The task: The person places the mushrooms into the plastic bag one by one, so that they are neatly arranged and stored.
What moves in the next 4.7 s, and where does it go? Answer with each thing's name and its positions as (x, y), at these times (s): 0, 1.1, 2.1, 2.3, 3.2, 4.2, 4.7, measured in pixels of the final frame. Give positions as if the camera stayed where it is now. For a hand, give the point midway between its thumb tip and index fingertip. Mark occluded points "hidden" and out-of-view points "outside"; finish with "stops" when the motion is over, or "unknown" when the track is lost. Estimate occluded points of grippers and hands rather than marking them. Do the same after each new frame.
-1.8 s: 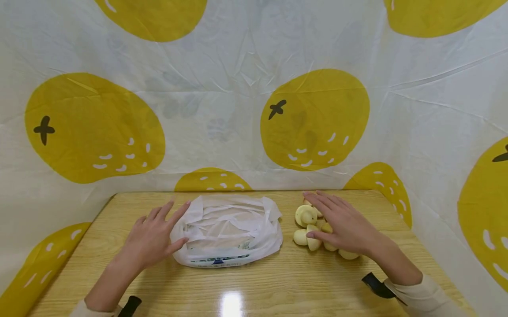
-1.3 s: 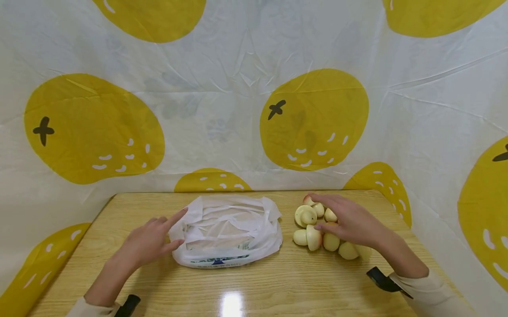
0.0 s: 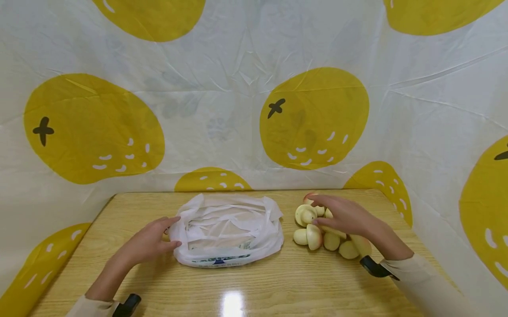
cream mushroom with red-tipped cap: (306, 215) (306, 215) (303, 216) (303, 216) (296, 210) (298, 196) (289, 193)
right hand: (315, 212) (313, 211) (310, 211) (308, 212) (301, 209) (306, 193) (295, 191)

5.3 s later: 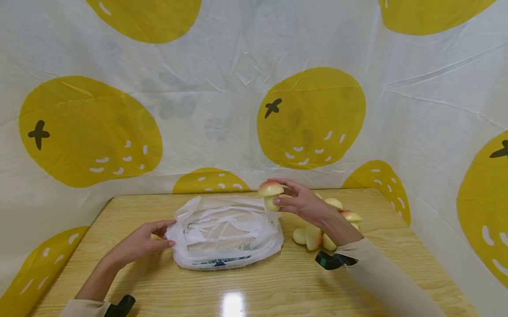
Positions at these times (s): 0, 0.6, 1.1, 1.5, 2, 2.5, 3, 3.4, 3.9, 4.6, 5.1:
cream mushroom with red-tipped cap: (271, 194) (260, 191) (249, 193) (242, 195) (229, 198) (220, 202) (213, 206) (208, 211) (201, 213) stops
right hand: (277, 192) (265, 189) (254, 191) (245, 192) (232, 197) (224, 199) (215, 205) (209, 209) (203, 211) (207, 207) (223, 200)

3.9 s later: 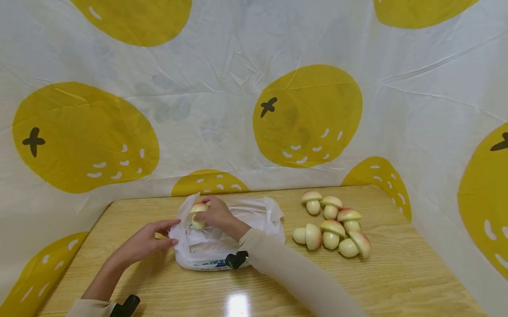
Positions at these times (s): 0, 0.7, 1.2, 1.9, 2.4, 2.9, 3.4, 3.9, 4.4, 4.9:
cream mushroom with red-tipped cap: (308, 236) (308, 236) (308, 236) (308, 236) (308, 236) (308, 236) (308, 236) (294, 233) stops
right hand: (201, 213) (205, 209) (220, 201) (251, 211) (278, 215) (300, 223) (308, 229) (304, 227) (301, 223) (298, 226)

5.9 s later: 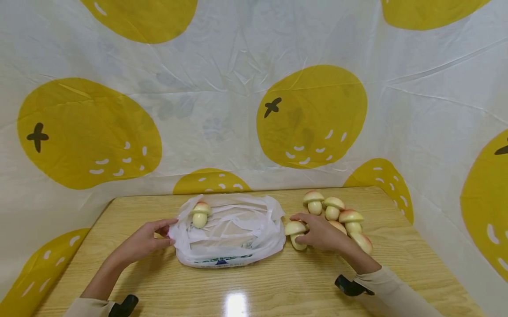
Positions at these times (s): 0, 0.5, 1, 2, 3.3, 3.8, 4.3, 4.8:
cream mushroom with red-tipped cap: (297, 234) (296, 231) (295, 220) (271, 205) (240, 205) (233, 205) (226, 208) (218, 211)
right hand: (299, 229) (299, 227) (296, 216) (273, 202) (242, 202) (235, 203) (228, 206) (220, 210)

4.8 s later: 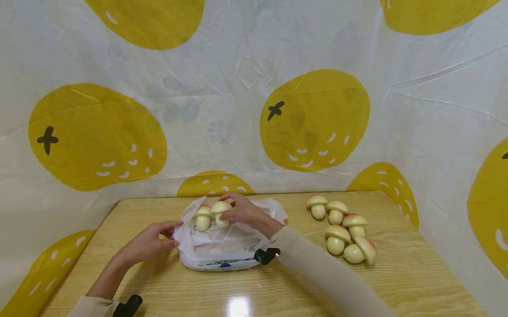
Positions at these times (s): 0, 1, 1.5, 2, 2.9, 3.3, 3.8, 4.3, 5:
right hand: (223, 212) (227, 209) (230, 208) (241, 206) (279, 201) (295, 199) (312, 195) (322, 198) (315, 202)

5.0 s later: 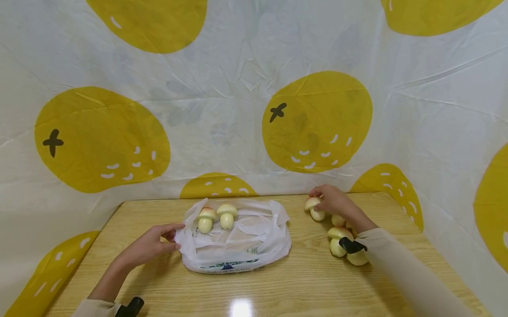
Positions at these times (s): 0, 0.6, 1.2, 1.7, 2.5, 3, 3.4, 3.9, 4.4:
cream mushroom with red-tipped cap: (314, 209) (312, 208) (310, 208) (309, 207) (299, 199) (287, 196) (276, 195) (263, 197) (250, 200)
right hand: (317, 204) (316, 205) (313, 206) (311, 204) (302, 196) (290, 193) (278, 194) (264, 195) (252, 199)

